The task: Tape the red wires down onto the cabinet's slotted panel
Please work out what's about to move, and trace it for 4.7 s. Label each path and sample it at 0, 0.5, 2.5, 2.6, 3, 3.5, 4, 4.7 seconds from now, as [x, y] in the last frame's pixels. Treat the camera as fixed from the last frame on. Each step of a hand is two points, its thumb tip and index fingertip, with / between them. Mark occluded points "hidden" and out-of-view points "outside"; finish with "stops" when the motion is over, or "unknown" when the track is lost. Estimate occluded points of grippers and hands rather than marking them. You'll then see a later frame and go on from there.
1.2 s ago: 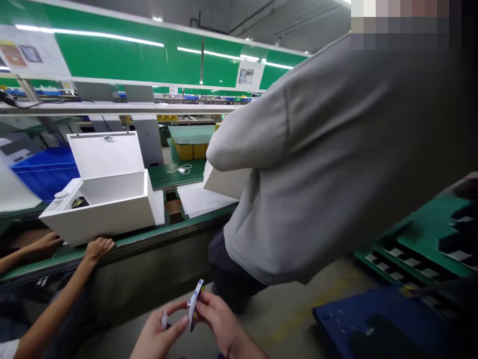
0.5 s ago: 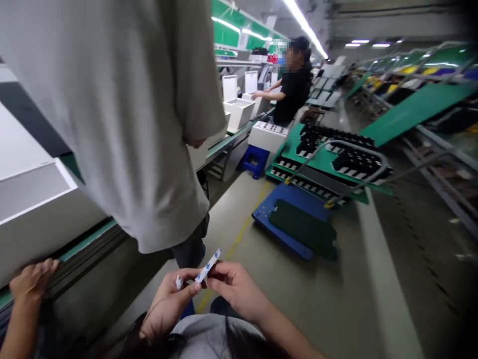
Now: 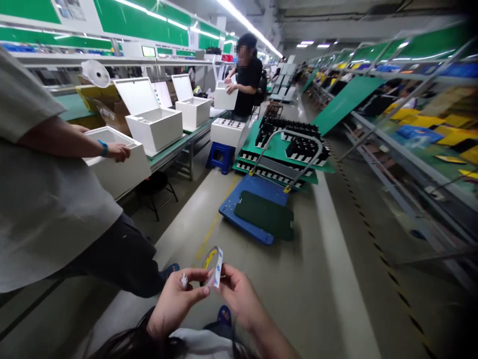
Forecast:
tape roll with yellow core: [214, 267] [315, 239] [261, 160] [263, 157] [259, 154] [252, 153] hidden hidden
bunch of white tape backing scraps: [184, 281] [291, 234] hidden [258, 161] [252, 155] [250, 156] [251, 158] [211, 207]
left hand: [210, 287]/[211, 275] [307, 232]/[302, 223] unknown
right hand: [211, 280]/[208, 276] [328, 239]/[313, 245] [262, 161]/[259, 158] [265, 157]/[261, 154] [265, 146]/[260, 142] [256, 148]/[255, 151] [255, 152]/[256, 154] [216, 198]/[218, 197]

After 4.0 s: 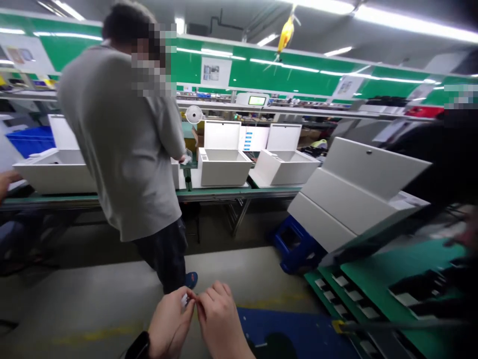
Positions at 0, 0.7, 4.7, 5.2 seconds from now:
bunch of white tape backing scraps: [184, 299] [47, 290] hidden hidden
left hand: [192, 298]/[197, 301] [58, 284]/[61, 291] unknown
right hand: [202, 299]/[197, 304] [58, 286]/[57, 289] [150, 173]/[150, 172] [150, 173]/[152, 172]

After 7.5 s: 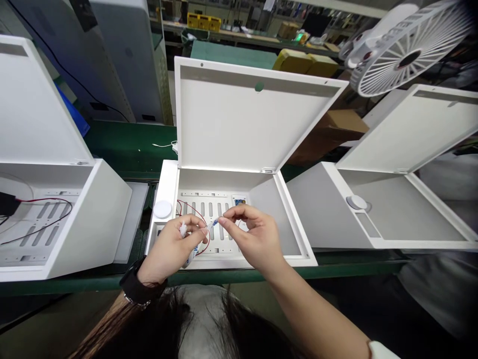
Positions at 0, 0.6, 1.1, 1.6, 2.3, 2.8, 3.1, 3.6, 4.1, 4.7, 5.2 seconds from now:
tape roll with yellow core: [196, 244] [189, 230] [184, 219] [185, 224] [185, 223] [185, 223] [185, 223] [185, 223] [188, 215] [198, 231] [202, 231]
bunch of white tape backing scraps: [183, 229] [172, 219] [164, 211] [158, 223] [157, 222] [157, 222] [157, 222] [157, 222] [170, 226] hidden hidden
small piece of tape: [214, 223] [208, 220] [213, 200] [207, 212] [206, 213] [207, 214] [208, 214] stops
left hand: [209, 227]/[207, 231] [206, 224]/[207, 227] [187, 202]/[187, 205] [179, 213]/[178, 214] [178, 213]/[177, 214] [178, 214]/[177, 214] [179, 213]/[177, 214] [178, 213]/[177, 214] [191, 221]/[188, 207] [206, 234]/[204, 213] [207, 229]/[207, 233]
right hand: [223, 218]/[225, 215] [215, 228]/[205, 225] [216, 204]/[213, 206] [209, 215]/[207, 207] [208, 219]/[207, 216] [208, 218]/[208, 217] [208, 219]/[208, 216] [208, 214]/[211, 212] [212, 213]/[216, 207] [209, 232]/[213, 229] [222, 230]/[212, 216]

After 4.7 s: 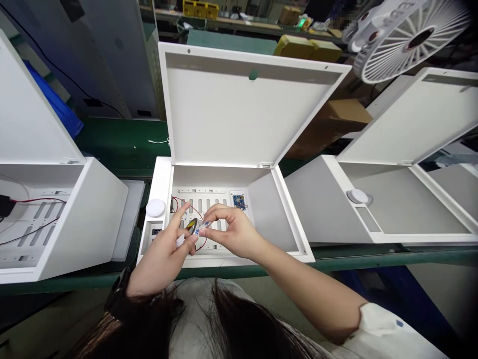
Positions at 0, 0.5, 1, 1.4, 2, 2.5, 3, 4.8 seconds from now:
tape roll with yellow core: [190, 230] [193, 230] [187, 221] [185, 226] stops
small piece of tape: [202, 228] [201, 221] [204, 221] [222, 204] [224, 216] stops
left hand: [197, 233]/[196, 212] [199, 228]/[199, 231] [190, 216]/[190, 220] [184, 217]/[183, 221] [184, 217]/[181, 221] [185, 218]/[182, 222] [185, 218]/[181, 222] [178, 218]/[180, 213]
right hand: [200, 231]/[205, 227] [214, 229]/[202, 215] [210, 221]/[209, 221] [222, 209]/[221, 201] [223, 217]/[223, 213] stops

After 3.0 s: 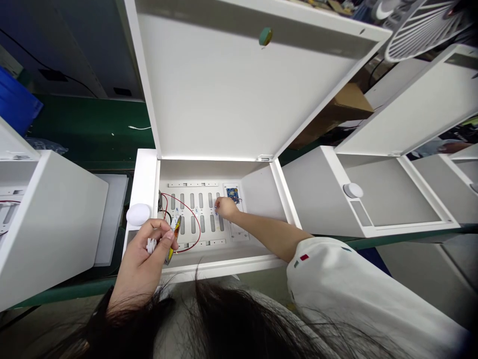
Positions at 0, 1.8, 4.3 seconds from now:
tape roll with yellow core: [173, 239] [174, 243] outside
bunch of white tape backing scraps: [152, 244] [140, 244] [47, 301]
left hand: [173, 231]/[169, 234] [164, 233]/[167, 223] [43, 297]/[66, 250]
right hand: [218, 211]/[216, 207] [216, 215]/[216, 205] [187, 212]/[184, 213]

